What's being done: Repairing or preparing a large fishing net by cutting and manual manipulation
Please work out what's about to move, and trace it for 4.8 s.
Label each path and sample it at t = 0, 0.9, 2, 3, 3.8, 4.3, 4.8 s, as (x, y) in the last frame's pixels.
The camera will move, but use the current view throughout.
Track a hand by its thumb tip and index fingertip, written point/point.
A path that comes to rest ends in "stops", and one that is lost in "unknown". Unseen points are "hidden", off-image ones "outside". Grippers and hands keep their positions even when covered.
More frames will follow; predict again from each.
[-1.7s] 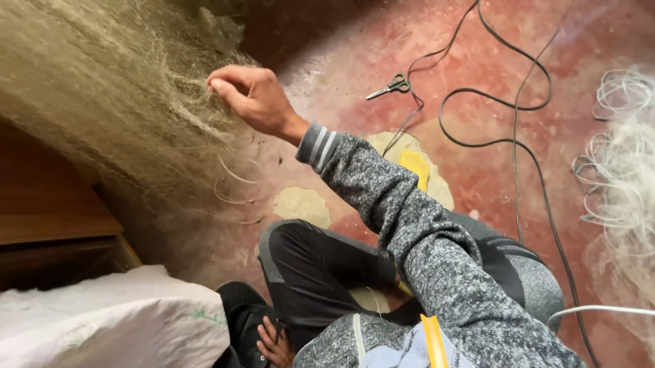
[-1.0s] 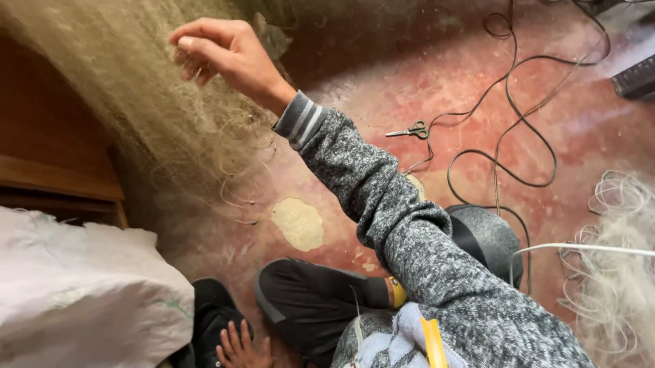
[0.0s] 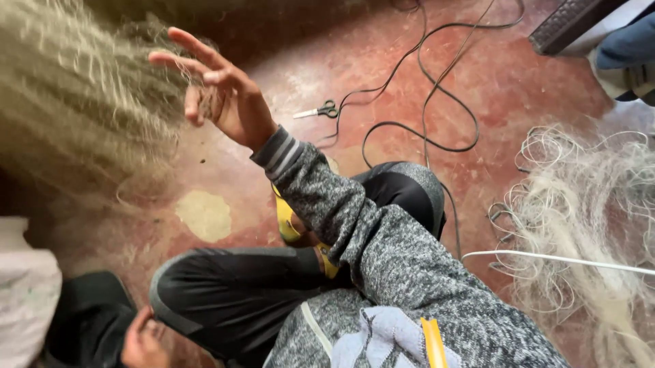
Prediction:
beige fishing net: (82, 102) (129, 142) (138, 142) (89, 122) (71, 108) (54, 125) (66, 124)
left hand: (145, 325)/(143, 306) (178, 301)/(173, 278) (130, 246)/(139, 217) (94, 273)/(89, 240) (173, 187)/(189, 176) (154, 238)/(166, 212) (151, 236)/(167, 229)
right hand: (205, 81)/(170, 37) (254, 99)/(234, 77) (295, 103)/(275, 80) (310, 94)/(282, 86) (261, 169)/(224, 160) (227, 160)/(181, 179) (239, 147)/(232, 153)

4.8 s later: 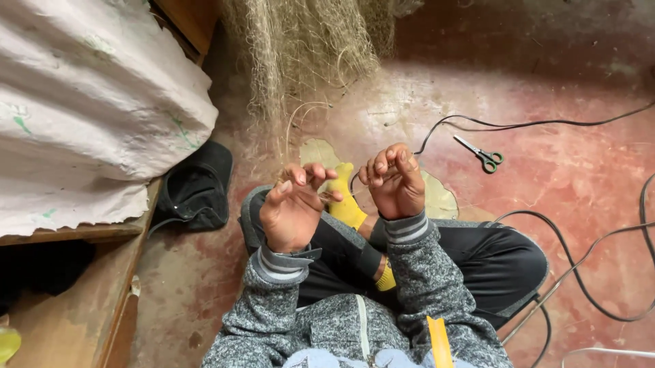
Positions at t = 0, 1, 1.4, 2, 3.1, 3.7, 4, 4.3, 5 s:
beige fishing net: (302, 51) (313, 68) (296, 56) (293, 55) (292, 61) (294, 60) (294, 61) (295, 60) (289, 61)
scissors with black and green handles: (480, 154) (480, 154) (477, 143) (405, 170) (340, 224) (336, 224) (336, 224) (334, 225) (331, 229)
left hand: (287, 182)/(302, 185) (292, 201)/(322, 186) (280, 199)/(298, 180) (280, 185)/(294, 177) (276, 190)/(292, 181) (277, 194)/(294, 185) (277, 195)/(294, 185) (277, 194)/(292, 185) (277, 200)/(291, 189)
right hand: (402, 153)/(393, 155) (452, 126)/(456, 120) (478, 150)/(483, 149) (402, 167)/(398, 162) (352, 255)/(335, 221) (347, 256)/(331, 221) (345, 256)/(329, 220) (342, 257)/(327, 222) (336, 263)/(324, 228)

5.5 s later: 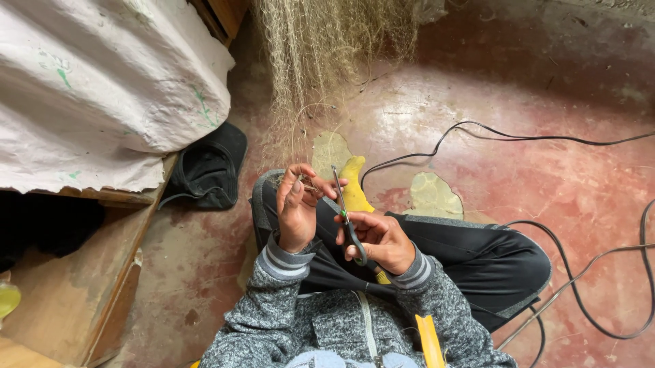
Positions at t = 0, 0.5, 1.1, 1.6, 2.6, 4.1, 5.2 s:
beige fishing net: (325, 49) (322, 55) (313, 50) (308, 51) (309, 60) (300, 69) (300, 78)
scissors with black and green handles: (346, 218) (445, 159) (433, 192) stops
orange netting needle: (429, 341) (429, 341) (431, 355) (338, 170) (336, 166) (365, 138) (379, 154)
left hand: (296, 183)/(308, 175) (287, 182)/(302, 174) (273, 190)/(297, 182) (281, 185)/(292, 193) (278, 191)/(278, 198) (286, 201)/(291, 200) (279, 201)/(277, 193)
right hand: (348, 253)/(339, 219) (444, 179)/(446, 164) (441, 348)/(422, 333) (324, 180)/(311, 183) (331, 184)/(322, 190) (349, 154)/(334, 151) (370, 171)/(354, 166)

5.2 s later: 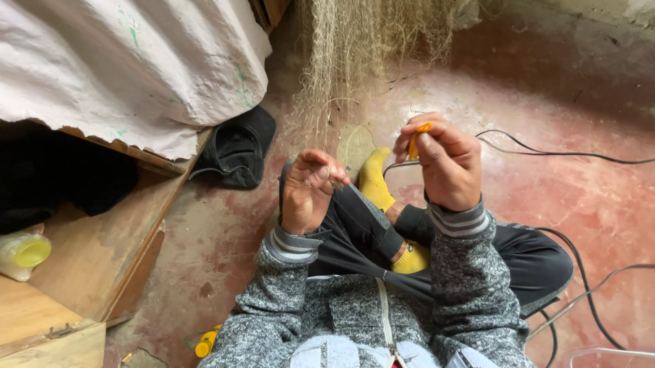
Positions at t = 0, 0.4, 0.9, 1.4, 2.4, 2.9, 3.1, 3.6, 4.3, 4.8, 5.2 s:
beige fishing net: (363, 49) (363, 48) (359, 44) (359, 43) (357, 44) (356, 37) (356, 34) (346, 32) (355, 43) (359, 36) (362, 38)
orange netting needle: (418, 139) (357, 145) (380, 149) (383, 157) (400, 135) (367, 117) (366, 106) (384, 105) (369, 135) (349, 142) (348, 136)
left hand: (326, 167)/(325, 159) (320, 149)/(327, 143) (284, 139)/(298, 158) (298, 146)/(295, 169) (311, 155)/(300, 164) (303, 150)/(317, 142) (297, 156)/(315, 145) (307, 156)/(314, 158) (296, 157)/(300, 159) (302, 165)/(303, 167) (319, 163)/(322, 167)
right hand: (425, 137)/(408, 133) (363, 146)/(350, 145) (377, 148)/(364, 150) (379, 155)/(367, 156) (399, 130)/(388, 134) (367, 112)/(355, 115) (363, 102)/(350, 104) (387, 102)/(371, 99) (377, 139)/(364, 133) (358, 148)/(349, 140) (351, 146)/(342, 126)

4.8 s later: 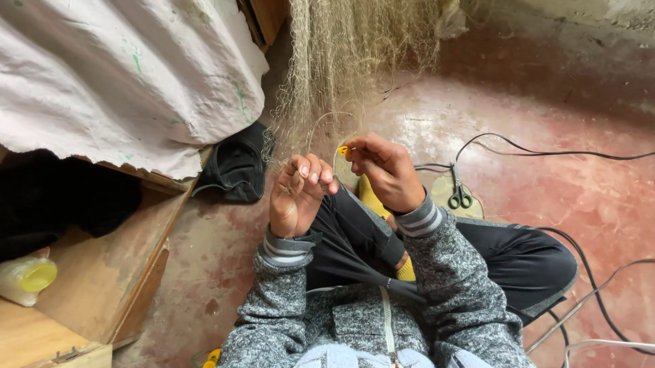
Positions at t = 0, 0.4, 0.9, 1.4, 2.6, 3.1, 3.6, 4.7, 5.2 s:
beige fishing net: (348, 51) (351, 53) (358, 52) (363, 58) (378, 55) (376, 57) (376, 55) (368, 53) (370, 62)
orange netting needle: (345, 151) (343, 145) (325, 230) (408, 171) (357, 214) (367, 199) (361, 218) (392, 198) (365, 173)
left hand: (300, 175)/(302, 177) (317, 172)/(320, 176) (320, 169)/(323, 171) (336, 167)/(337, 169) (366, 170)/(367, 173) (371, 171)/(372, 172) (370, 174)/(374, 177) (365, 174)/(366, 173) (354, 174)/(354, 177)
right hand: (354, 157)/(344, 149) (347, 154)/(337, 136) (329, 247)/(321, 256) (412, 179)/(409, 159) (353, 210)/(349, 208) (373, 195)/(371, 191) (360, 213)/(357, 212) (401, 195)/(389, 191) (376, 180)/(369, 172)

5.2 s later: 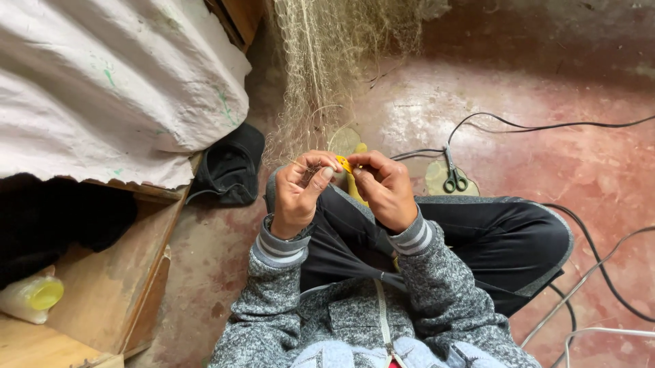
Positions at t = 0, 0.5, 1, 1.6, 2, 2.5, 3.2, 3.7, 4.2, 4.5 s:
beige fishing net: (333, 51) (325, 57) (360, 51) (348, 67) (317, 59) (307, 54) (313, 52) (317, 53) (322, 52) (326, 54)
orange netting needle: (346, 165) (330, 163) (409, 145) (377, 156) (352, 142) (346, 138) (353, 140) (355, 144) (361, 161) (366, 171)
left hand: (330, 167)/(331, 170) (324, 172)/(326, 173) (342, 161)/(344, 161) (338, 160)/(336, 158) (301, 159)/(303, 157) (297, 148)/(297, 130) (316, 138)/(319, 135) (315, 140)/(319, 140) (317, 143)/(317, 141) (320, 145)/(319, 143)
right hand: (358, 170)/(349, 163) (331, 163)/(321, 155) (406, 147)/(402, 139) (352, 158)/(348, 148) (327, 139)/(327, 128) (320, 140)/(318, 139) (327, 137)/(325, 138) (328, 143)/(323, 143) (338, 155)/(330, 158) (344, 161)/(331, 156)

